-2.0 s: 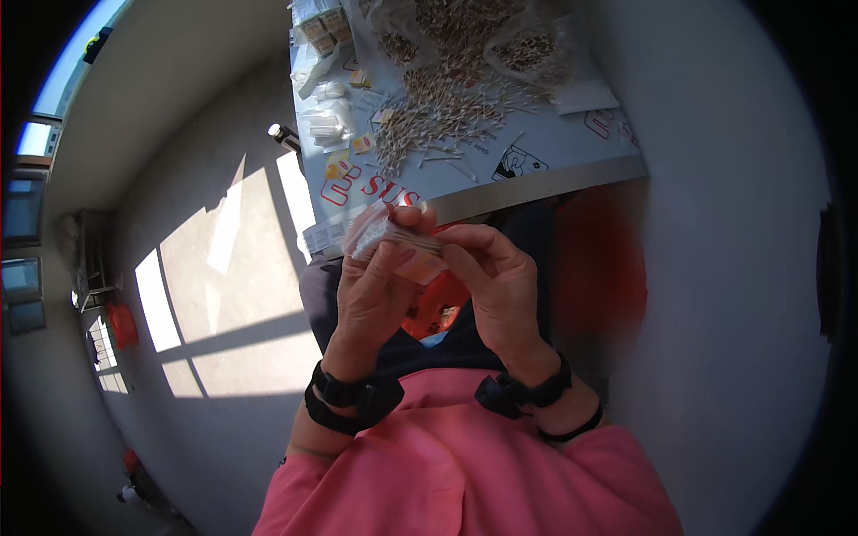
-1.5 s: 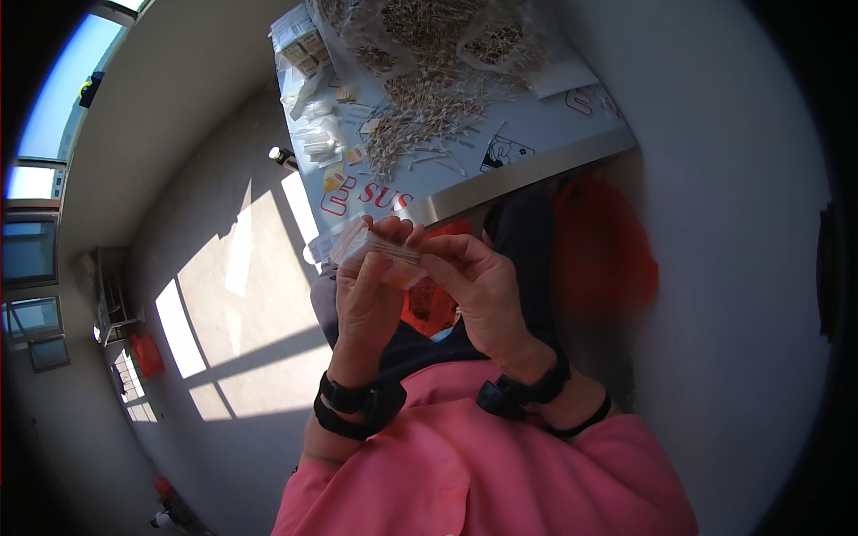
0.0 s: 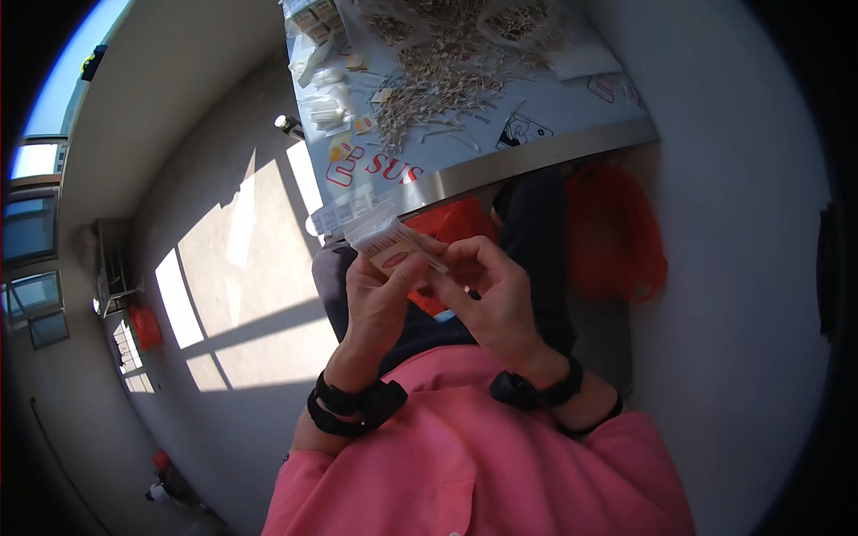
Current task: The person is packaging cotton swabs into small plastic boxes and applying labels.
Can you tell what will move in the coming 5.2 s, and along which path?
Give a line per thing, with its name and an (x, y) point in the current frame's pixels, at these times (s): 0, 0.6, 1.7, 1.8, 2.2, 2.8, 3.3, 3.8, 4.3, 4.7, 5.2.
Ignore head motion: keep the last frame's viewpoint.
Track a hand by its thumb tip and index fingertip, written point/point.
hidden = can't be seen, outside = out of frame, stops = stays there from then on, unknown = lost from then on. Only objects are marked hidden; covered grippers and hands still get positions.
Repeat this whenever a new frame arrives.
clear packet of cotton swabs with yellow label: (395, 249) (415, 258) (385, 270) (387, 269) (403, 264) (410, 264) (414, 260) (429, 265) (436, 265) (442, 269) (440, 296)
left hand: (418, 256)/(421, 236) (429, 268)/(429, 241) (417, 261)/(409, 236) (416, 263)/(409, 239) (422, 277)/(426, 236) (428, 269)/(418, 230) (438, 272)/(428, 234) (454, 274)/(446, 226) (461, 275)/(448, 224) (464, 293)/(460, 239) (450, 291)/(457, 249)
right hand: (434, 279)/(444, 258) (445, 229)/(445, 224) (434, 262)/(440, 250) (434, 261)/(441, 248) (448, 259)/(455, 244) (432, 271)/(446, 246) (449, 257)/(456, 240) (465, 257)/(461, 243) (467, 248)/(466, 228) (466, 253)/(470, 240) (458, 305)/(451, 292)

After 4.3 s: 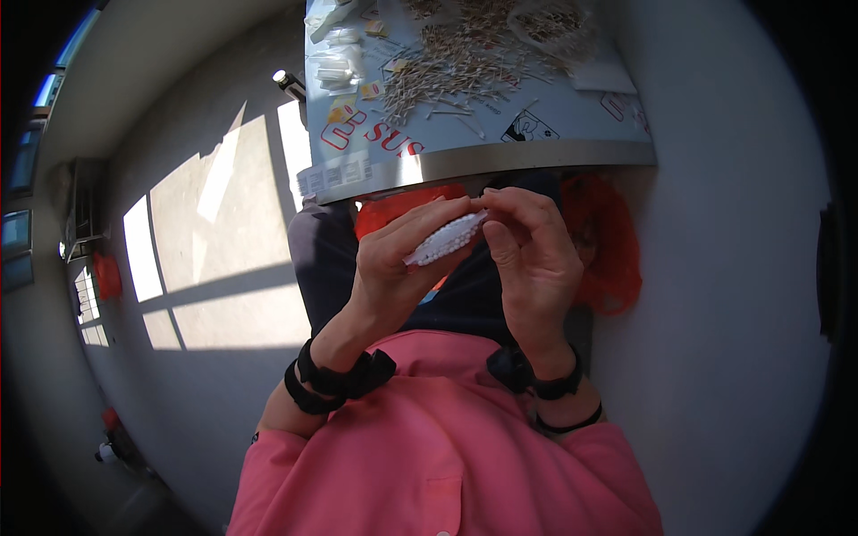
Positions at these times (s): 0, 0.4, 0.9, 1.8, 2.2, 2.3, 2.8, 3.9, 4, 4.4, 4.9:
clear packet of cotton swabs with yellow label: (446, 240) (451, 246) (449, 273) (444, 290) (460, 305) (462, 306) (462, 291) (474, 272) stops
left hand: (466, 255)/(465, 200) (467, 275)/(472, 218) (455, 269)/(474, 227) (458, 302)/(475, 264) (461, 296)/(479, 256) (462, 292)/(481, 255) (467, 324)/(477, 254) (417, 250)/(461, 235) (421, 253)/(461, 238) (429, 260)/(458, 242) (431, 264)/(454, 237)
right hand: (484, 228)/(488, 206) (485, 232)/(491, 220) (468, 284)/(469, 270) (468, 303)/(473, 290) (484, 323)/(475, 313) (484, 325)/(475, 316) (493, 301)/(500, 290) (527, 253)/(532, 243) unknown

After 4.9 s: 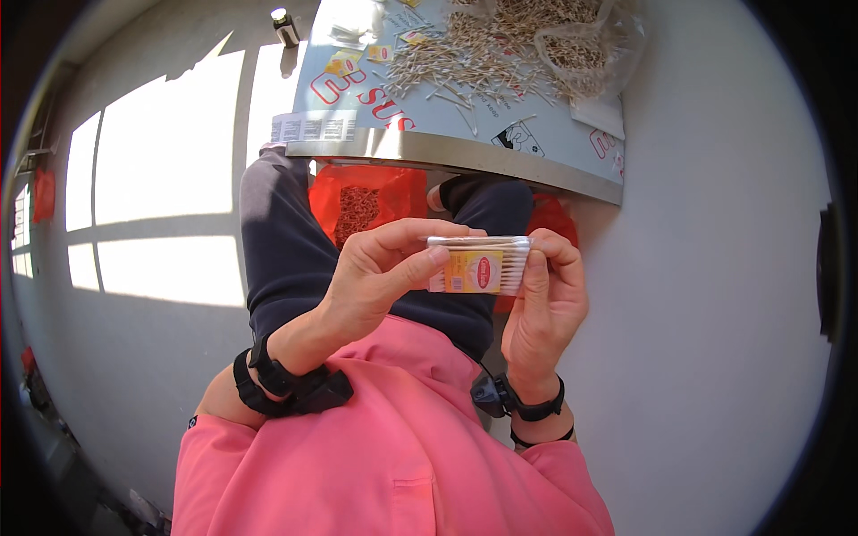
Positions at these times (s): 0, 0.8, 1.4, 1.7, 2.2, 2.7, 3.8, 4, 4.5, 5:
clear packet of cotton swabs with yellow label: (477, 265) (478, 264) (472, 258) (481, 264) (481, 267) (456, 230) (288, 216) (251, 224) (239, 247) (239, 300)
left hand: (444, 249)/(468, 227) (436, 235)/(457, 224) (442, 245)/(458, 220) (433, 229)/(463, 224) (438, 240)/(465, 235) (430, 271)/(425, 188) (225, 217)/(264, 178) (195, 232)/(222, 195) (196, 259)/(225, 231) (158, 317)/(215, 240)
right hand: (533, 254)/(537, 248) (534, 255)/(536, 249) (531, 245)/(532, 233) (534, 250)/(536, 239) (533, 256)/(536, 249) (508, 220)/(496, 208) (317, 202)/(306, 190) (287, 226)/(277, 200) (245, 228)/(250, 222) (284, 243)/(280, 246)

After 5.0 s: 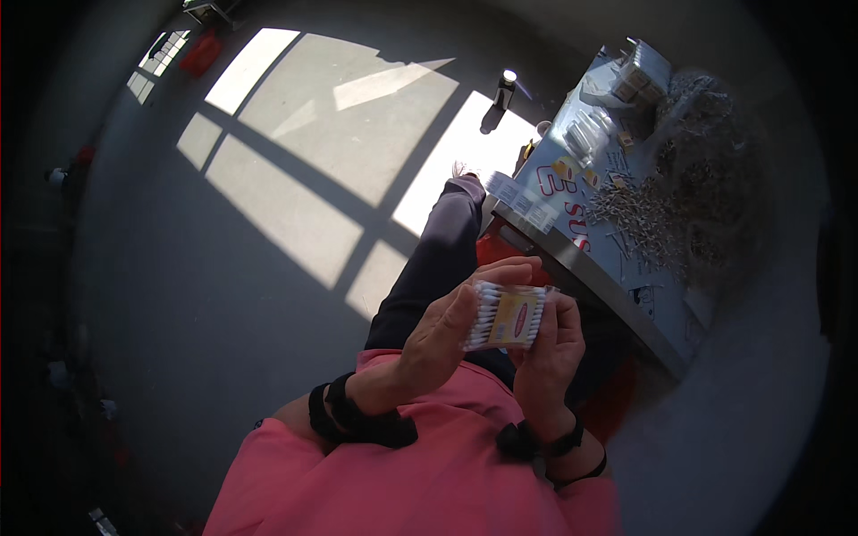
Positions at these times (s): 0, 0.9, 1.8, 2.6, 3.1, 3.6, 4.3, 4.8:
clear packet of cotton swabs with yellow label: (505, 316) (561, 312) (499, 294) (478, 284) (471, 284) (480, 288) (515, 292) (540, 296)
left hand: (461, 283)/(526, 266) (527, 300)/(550, 239) (478, 256)/(492, 267) (447, 251)/(475, 258) (441, 238)/(467, 242) (465, 250)/(502, 261) (505, 293)/(500, 282) (534, 274)/(537, 271)
right hand: (553, 301)/(541, 299) (600, 322)/(588, 320) (531, 290)/(529, 287) (492, 285)/(498, 284) (478, 296)/(485, 288) (469, 302)/(471, 285) (509, 287)/(510, 282) (568, 292)/(566, 281)

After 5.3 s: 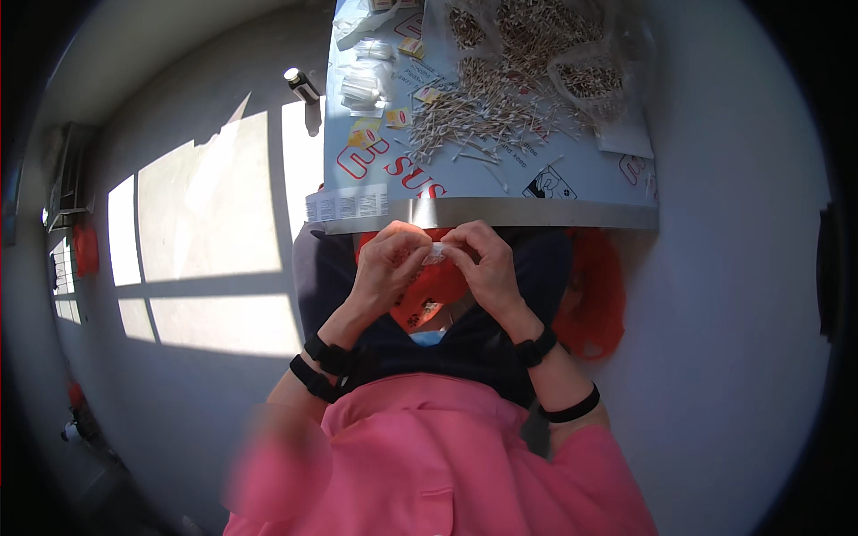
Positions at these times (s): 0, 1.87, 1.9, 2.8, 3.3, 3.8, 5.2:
clear packet of cotton swabs with yellow label: (434, 255) (442, 205) (445, 195) (413, 266) (431, 322) (447, 369) (379, 327)
left hand: (427, 252)/(426, 248) (429, 206)/(434, 196) (431, 205)/(436, 194) (419, 289)/(426, 256) (407, 387)/(389, 315) (428, 415)/(397, 379) (360, 358)/(330, 284)
right hand: (450, 248)/(453, 245) (451, 203)/(449, 194) (453, 204)/(452, 195) (447, 228)/(442, 230) (502, 290)/(482, 275) (465, 330)/(437, 315) (448, 321)/(439, 308)

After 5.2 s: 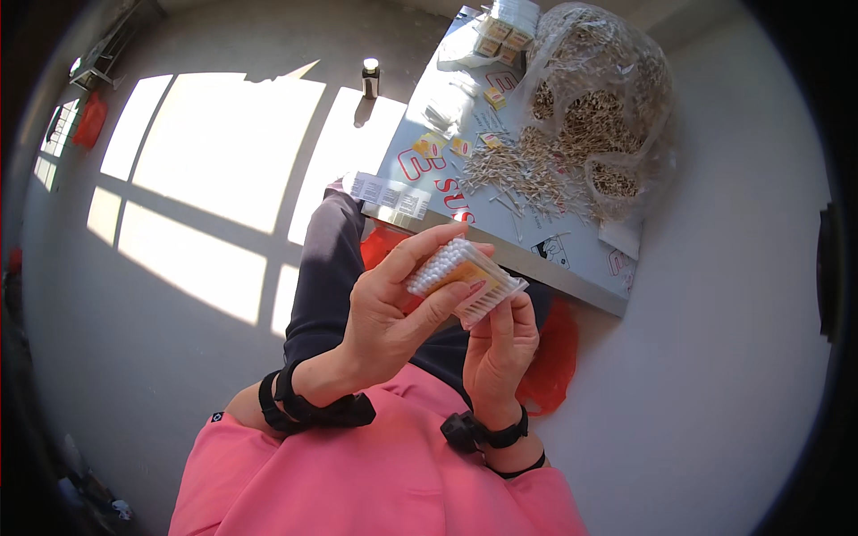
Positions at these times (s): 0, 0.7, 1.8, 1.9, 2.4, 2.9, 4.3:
clear packet of cotton swabs with yellow label: (465, 281) (442, 260) (430, 328) (431, 331) (418, 331) (424, 309) (472, 282)
left hand: (464, 292)/(464, 229) (405, 256)/(411, 223) (419, 341)/(421, 321) (418, 347)/(422, 331) (411, 345)/(415, 332) (423, 327)/(426, 316) (475, 300)/(479, 270)
right hand: (505, 299)/(500, 287) (510, 286)/(504, 271) (426, 334)/(437, 321) (424, 335)/(434, 320) (485, 324)/(508, 305) (473, 323)/(493, 303) (502, 340)/(522, 327)

